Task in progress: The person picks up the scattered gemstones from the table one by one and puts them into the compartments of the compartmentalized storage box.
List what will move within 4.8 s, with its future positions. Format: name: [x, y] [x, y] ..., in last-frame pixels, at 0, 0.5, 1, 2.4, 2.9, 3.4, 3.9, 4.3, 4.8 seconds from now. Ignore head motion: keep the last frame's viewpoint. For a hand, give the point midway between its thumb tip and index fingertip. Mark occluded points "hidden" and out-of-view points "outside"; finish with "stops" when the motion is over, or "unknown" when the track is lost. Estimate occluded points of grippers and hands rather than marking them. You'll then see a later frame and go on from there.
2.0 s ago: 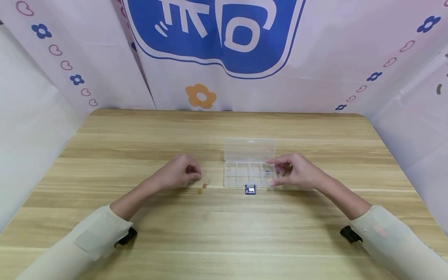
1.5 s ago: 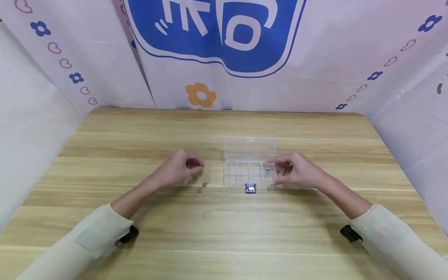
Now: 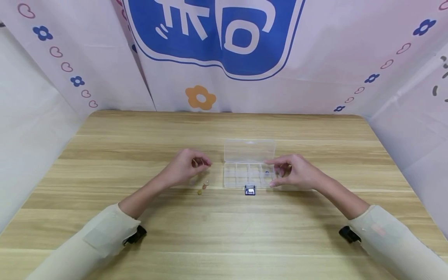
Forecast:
red-orange gemstone: [209, 166] [213, 166] [219, 165] [246, 167] [251, 170] [255, 173] [257, 176] [259, 181] [259, 181]
left hand: [202, 167] [207, 167] [213, 166] [239, 168] [244, 170] [249, 173] [250, 175] [250, 175] [240, 174]

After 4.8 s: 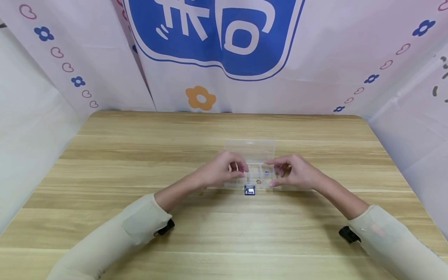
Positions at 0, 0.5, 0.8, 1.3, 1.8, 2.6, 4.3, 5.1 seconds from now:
pale translucent gemstone: hidden hidden hidden [193, 183] [193, 183] [194, 182] [220, 167] [232, 165]
left hand: [239, 174] [221, 173] [211, 171] [191, 176] [186, 185] [189, 182] [214, 168] [226, 166]

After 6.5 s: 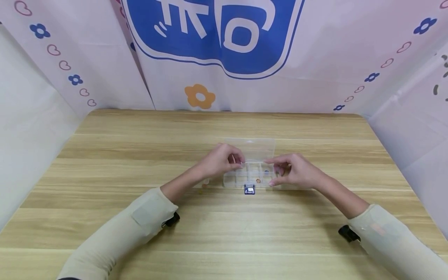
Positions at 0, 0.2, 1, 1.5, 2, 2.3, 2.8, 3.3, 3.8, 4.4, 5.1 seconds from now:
orange gemstone: [204, 186] [204, 186] [204, 186] [204, 186] [204, 186] [204, 186] [204, 186] [206, 184] [208, 180] [214, 172] [225, 169]
left hand: [237, 166] [237, 166] [218, 168] [203, 179] [199, 186] [199, 188] [199, 188] [200, 185] [203, 180] [208, 173] [219, 169]

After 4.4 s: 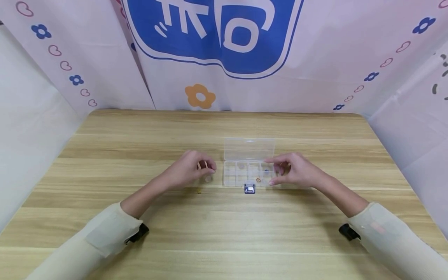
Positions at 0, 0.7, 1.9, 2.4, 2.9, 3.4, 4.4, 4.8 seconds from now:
orange gemstone: [214, 171] [225, 168] [243, 168] [244, 172] [244, 174] [243, 178] stops
left hand: [209, 173] [219, 168] [235, 169] [237, 172] [237, 172] [235, 172] [213, 175] [203, 178]

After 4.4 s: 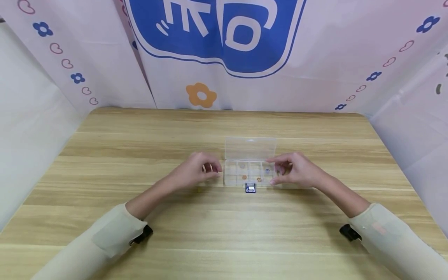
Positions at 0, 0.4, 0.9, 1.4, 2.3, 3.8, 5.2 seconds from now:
yellow gemstone: [201, 191] [201, 191] [201, 191] [202, 190] [208, 185] [227, 168] [232, 164]
left hand: [214, 174] [204, 177] [198, 186] [196, 192] [202, 186] [219, 170] [225, 165]

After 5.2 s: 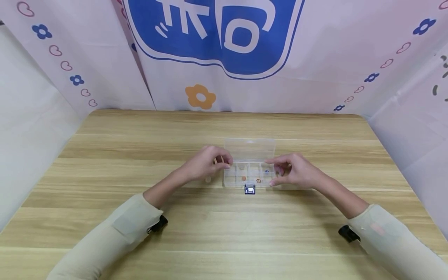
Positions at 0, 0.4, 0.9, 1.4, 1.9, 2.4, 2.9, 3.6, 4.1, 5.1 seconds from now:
left hand: [225, 166] [225, 165] [225, 165] [226, 165] [225, 166] [220, 167] [213, 170] [207, 180] [204, 181] [207, 176]

